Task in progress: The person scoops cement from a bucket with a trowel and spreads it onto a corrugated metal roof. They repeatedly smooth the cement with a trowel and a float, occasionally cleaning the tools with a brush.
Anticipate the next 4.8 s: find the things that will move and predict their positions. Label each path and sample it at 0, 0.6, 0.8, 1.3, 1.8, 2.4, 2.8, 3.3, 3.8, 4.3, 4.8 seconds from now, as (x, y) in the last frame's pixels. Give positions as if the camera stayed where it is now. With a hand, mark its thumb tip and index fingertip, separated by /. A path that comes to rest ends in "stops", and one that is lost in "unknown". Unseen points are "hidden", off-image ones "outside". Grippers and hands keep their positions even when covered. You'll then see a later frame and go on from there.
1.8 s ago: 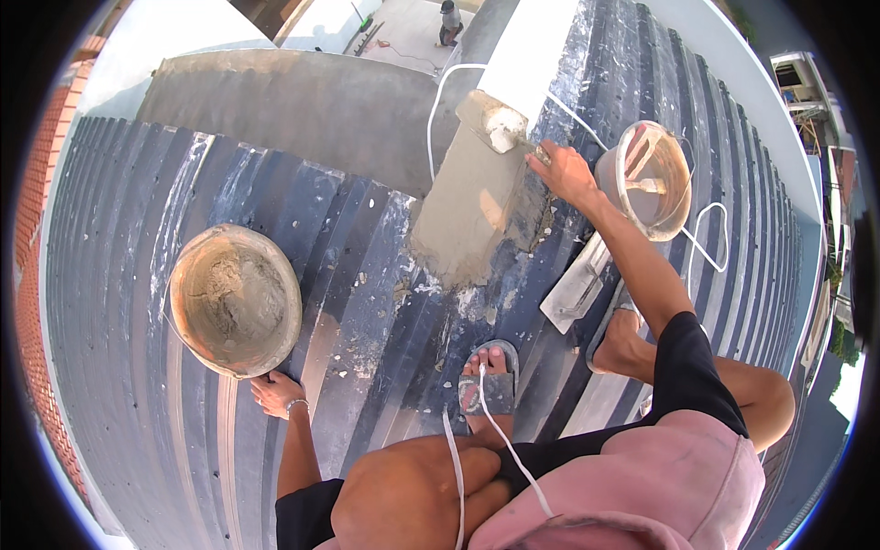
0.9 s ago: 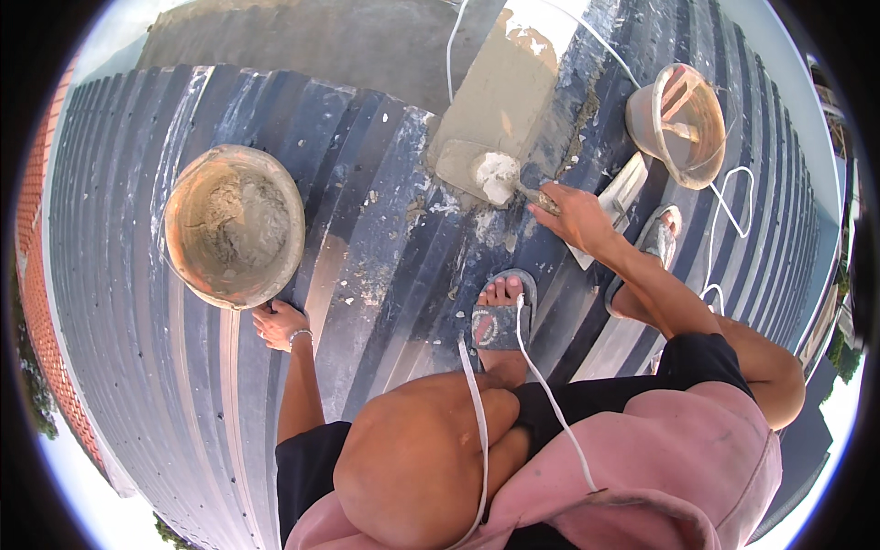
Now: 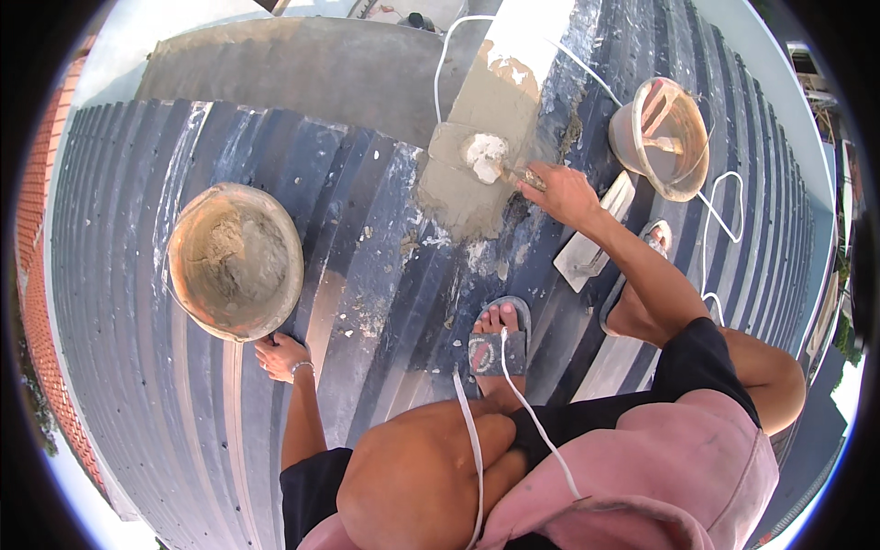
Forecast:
wooden-handled cement trowel: (485, 157) (512, 110) (477, 185) (535, 66) (576, 98) (546, 80) (541, 57) (529, 54) (526, 56) (383, 140) (302, 256)
left hand: (275, 336)/(268, 340) (277, 338)/(269, 342) (278, 336)/(270, 340) (277, 336)/(269, 340) (278, 337)/(269, 343) (283, 337)/(270, 344) (283, 338)/(267, 344) (280, 339)/(262, 343) (280, 338)/(264, 339) (283, 330)/(276, 332) (204, 344)/(213, 329)
right hand: (522, 184)/(534, 172) (535, 140)/(549, 143) (516, 207)/(527, 200) (554, 99)/(570, 95) (579, 132)/(597, 132) (554, 115)/(575, 115) (557, 89)/(576, 90) (558, 80)/(573, 70) (555, 85)/(569, 74) (438, 193)/(436, 168) (366, 258)/(342, 246)

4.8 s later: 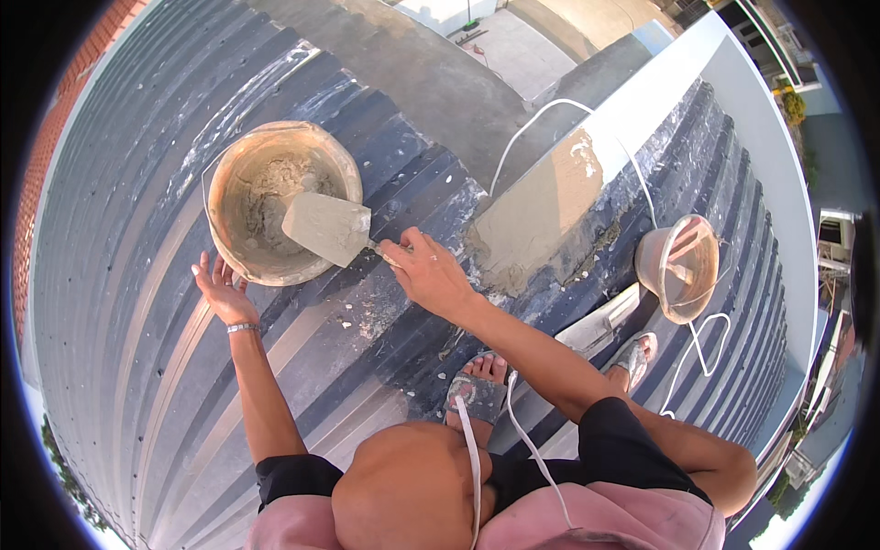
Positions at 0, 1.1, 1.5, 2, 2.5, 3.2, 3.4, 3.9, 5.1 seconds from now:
wooden-handled cement trowel: (344, 235) (578, 286) (555, 282) (579, 293) (560, 295) (557, 278) (562, 268) (559, 282) (552, 292)
left hand: (196, 266)/(207, 257) (203, 240)/(218, 223) (223, 271)/(218, 269) (258, 287)/(250, 292) stops
right hand: (400, 266)/(386, 246) (577, 290)/(559, 302) (559, 301)/(538, 311) (603, 313)/(606, 299) (583, 316)/(587, 306) (576, 305)/(584, 306) (583, 298)/(589, 301) (584, 304)/(584, 309) (577, 315)/(583, 311)

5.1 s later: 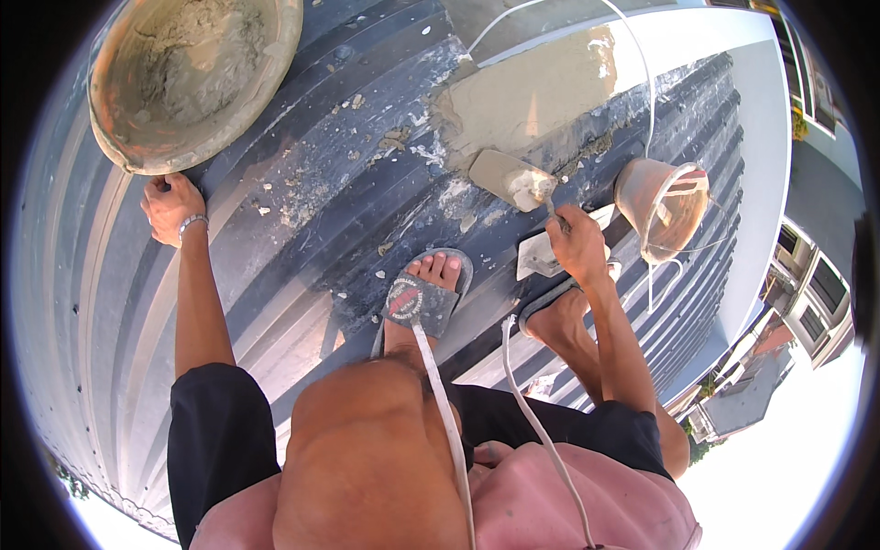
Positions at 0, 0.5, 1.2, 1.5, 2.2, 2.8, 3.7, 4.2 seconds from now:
wooden-handled cement trowel: (527, 187) (534, 175) (542, 187) (533, 185) (547, 179) (533, 181) (569, 192) (536, 181)
right hand: (553, 221)/(558, 217) (562, 208)/(569, 202) (572, 224)/(578, 216) (558, 221)/(566, 216) (573, 217)/(582, 211) (559, 217)/(567, 211) (591, 232)/(596, 225) (559, 218)/(567, 211)

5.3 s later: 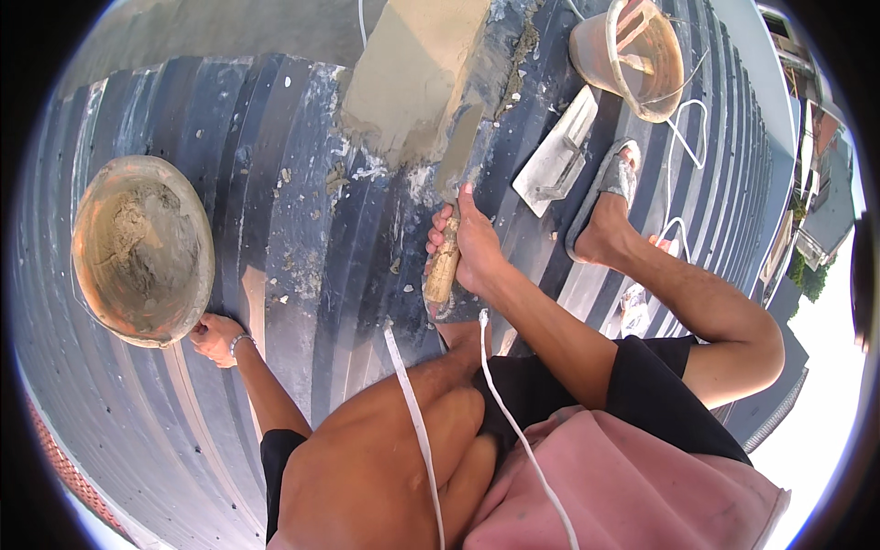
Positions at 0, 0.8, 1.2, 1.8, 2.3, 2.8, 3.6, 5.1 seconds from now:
wooden-handled cement trowel: (452, 172) (453, 155) (475, 108) (480, 112) (493, 94) (496, 86) (487, 71) (487, 19)
right hand: (469, 183)/(447, 215) (459, 148)/(438, 177) (498, 141)/(491, 160) (519, 130)/(527, 121) (533, 112)/(539, 100) (532, 105)/(540, 96) (519, 88)/(528, 85) (514, 42)/(524, 40)

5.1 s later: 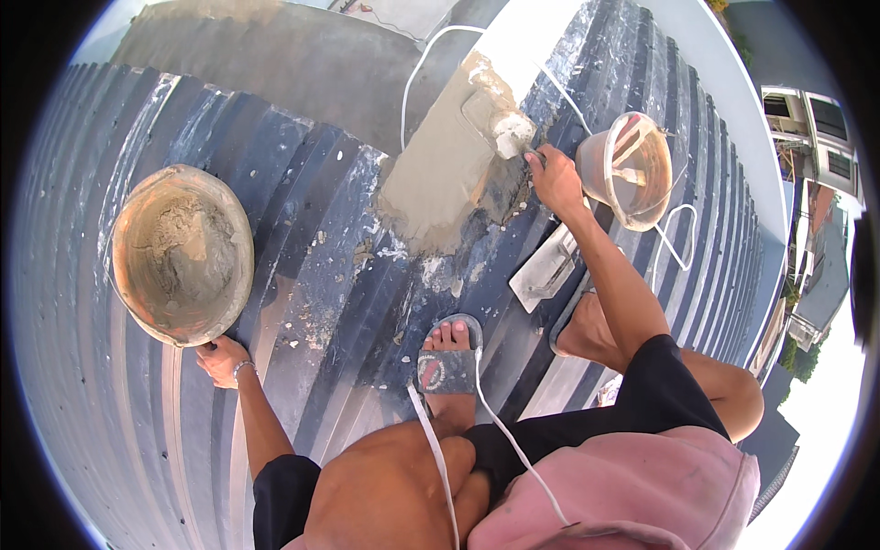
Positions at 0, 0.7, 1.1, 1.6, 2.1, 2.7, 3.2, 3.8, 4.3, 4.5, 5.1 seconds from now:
wooden-handled cement trowel: (510, 132) (449, 184) (440, 195) (473, 123) (533, 81) (449, 212) (477, 153) (525, 137) (472, 201) (509, 149) (532, 137)
right hand: (529, 156)/(538, 154) (477, 216)/(487, 208) (469, 223)/(475, 210) (499, 152)/(507, 143) (542, 112)/(552, 107) (480, 248)/(487, 233) (500, 189)/(507, 177) (528, 176)/(536, 176) (498, 234)/(504, 222) (526, 184)/(534, 176) (548, 174)/(523, 181)

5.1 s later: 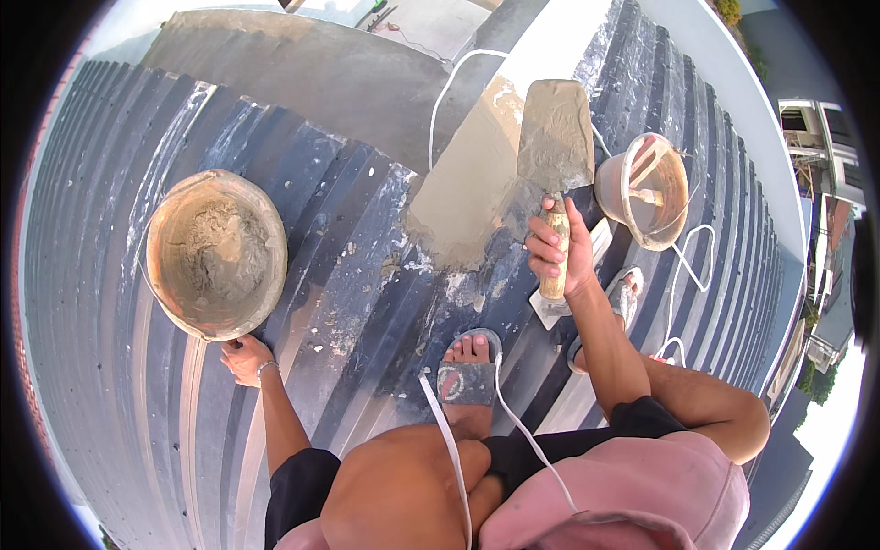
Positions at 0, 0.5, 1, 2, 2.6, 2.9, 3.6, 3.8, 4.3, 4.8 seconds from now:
wooden-handled cement trowel: (555, 162) (283, 268) (352, 245) (233, 262) (243, 247) (229, 255) (231, 295) (226, 298) (314, 236) (548, 222)
left hand: (236, 332)/(233, 341) (236, 324)/(243, 333) (244, 321)/(244, 328) (256, 324)/(247, 326) (253, 325)/(244, 325) (253, 325)/(245, 325) (254, 325)/(245, 325) (254, 326)/(245, 327) (248, 330)/(239, 335) (241, 325)/(227, 332)
right hand: (569, 199)/(546, 204) (324, 290)/(335, 280) (410, 288)/(403, 260) (282, 266)/(277, 259) (257, 249)/(275, 235) (272, 267)/(271, 249) (282, 319)/(280, 300) (269, 319)/(269, 298) (364, 292)/(372, 277) (515, 279)/(531, 274)

